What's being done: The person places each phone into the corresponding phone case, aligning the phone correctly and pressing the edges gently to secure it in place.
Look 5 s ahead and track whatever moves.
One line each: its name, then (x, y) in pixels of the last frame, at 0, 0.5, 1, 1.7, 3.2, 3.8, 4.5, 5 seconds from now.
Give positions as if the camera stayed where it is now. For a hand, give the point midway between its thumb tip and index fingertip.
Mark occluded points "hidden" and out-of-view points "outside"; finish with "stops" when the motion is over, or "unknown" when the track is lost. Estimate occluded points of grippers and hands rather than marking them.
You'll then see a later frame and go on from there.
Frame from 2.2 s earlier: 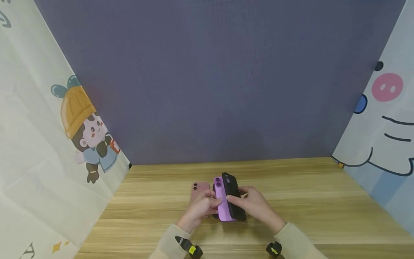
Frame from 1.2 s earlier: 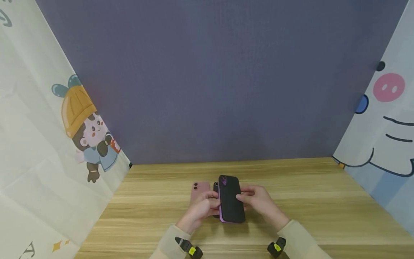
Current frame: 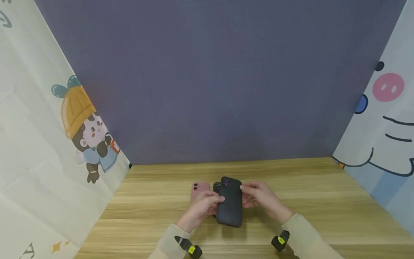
purple smartphone: (230, 202) (231, 214) (230, 211) (234, 190) (231, 188) (232, 189) (236, 194) (236, 195)
black phone case: (230, 202) (231, 214) (230, 211) (234, 190) (231, 188) (232, 189) (236, 194) (236, 195)
left hand: (226, 202) (228, 210) (227, 206) (221, 194) (216, 195) (214, 196) (216, 199) (216, 200)
right hand: (242, 189) (246, 201) (248, 201) (253, 188) (251, 194) (250, 189) (252, 184) (253, 185)

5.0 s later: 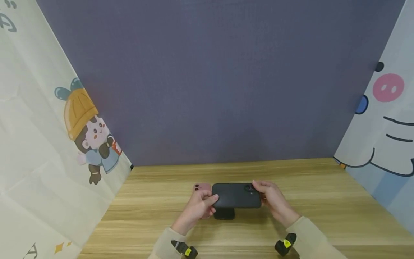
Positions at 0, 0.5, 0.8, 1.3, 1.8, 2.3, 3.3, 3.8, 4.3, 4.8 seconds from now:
purple smartphone: (237, 196) (237, 196) (237, 198) (237, 202) (237, 204) (229, 196) (234, 195) (231, 198) (230, 201) (228, 204)
black phone case: (237, 196) (237, 196) (237, 198) (237, 202) (237, 204) (229, 196) (234, 195) (231, 198) (230, 201) (228, 204)
left hand: (217, 201) (217, 201) (218, 195) (214, 197) (220, 201) (217, 195) (229, 203) (231, 200) (237, 209) (233, 211)
right hand: (254, 186) (254, 186) (254, 188) (253, 192) (250, 191) (249, 194) (244, 199) (240, 202) (237, 204) (235, 208)

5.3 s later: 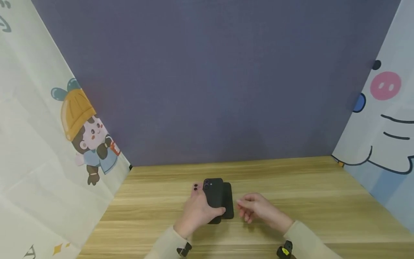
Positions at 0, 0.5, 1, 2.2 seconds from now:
purple smartphone: (213, 200) (192, 194) (181, 196) (178, 201)
black phone case: (213, 200) (192, 194) (181, 196) (178, 201)
left hand: (216, 201) (195, 199) (183, 200) (181, 207)
right hand: (239, 208) (248, 204) (251, 202) (256, 203)

